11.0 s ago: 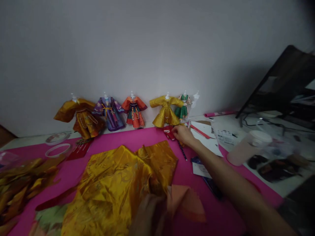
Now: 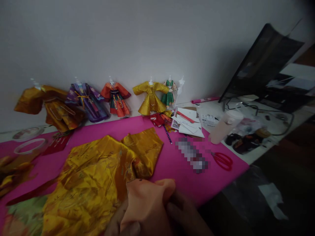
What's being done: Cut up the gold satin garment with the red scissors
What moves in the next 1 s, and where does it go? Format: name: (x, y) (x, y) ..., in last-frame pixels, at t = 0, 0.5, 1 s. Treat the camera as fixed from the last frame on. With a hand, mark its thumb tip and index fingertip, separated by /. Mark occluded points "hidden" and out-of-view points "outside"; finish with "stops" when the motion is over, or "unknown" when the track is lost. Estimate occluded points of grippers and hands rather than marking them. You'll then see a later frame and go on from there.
peach fabric piece: (147, 205) (165, 205) (182, 182)
right hand: (167, 206)/(156, 189) (189, 197)/(185, 191) (208, 160)/(219, 130)

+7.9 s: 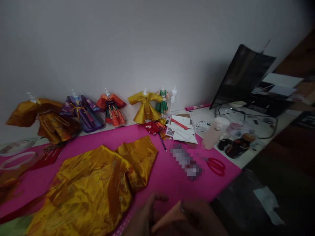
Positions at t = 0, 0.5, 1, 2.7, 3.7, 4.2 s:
peach fabric piece: (170, 220) (195, 218) (198, 190) (184, 159) (183, 158) (185, 162)
gold satin garment: (91, 187) (91, 187) (91, 187) (91, 187) (91, 187) (75, 211)

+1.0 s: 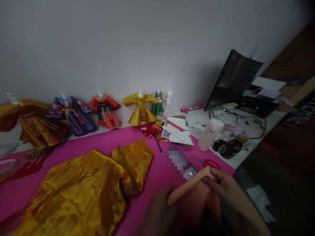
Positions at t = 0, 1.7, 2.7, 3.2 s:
peach fabric piece: (194, 193) (180, 162) (180, 160) (181, 165)
gold satin garment: (84, 190) (84, 190) (84, 190) (61, 228)
left hand: (172, 205)/(176, 204) (165, 166)/(159, 156) unknown

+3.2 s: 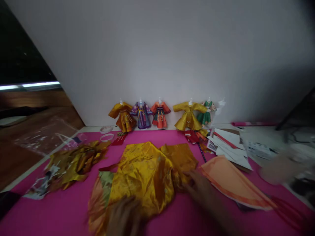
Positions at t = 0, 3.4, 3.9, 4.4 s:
gold satin garment: (145, 178) (133, 174) (133, 171) (133, 166)
right hand: (187, 183)/(183, 175) (166, 175)/(166, 170) unknown

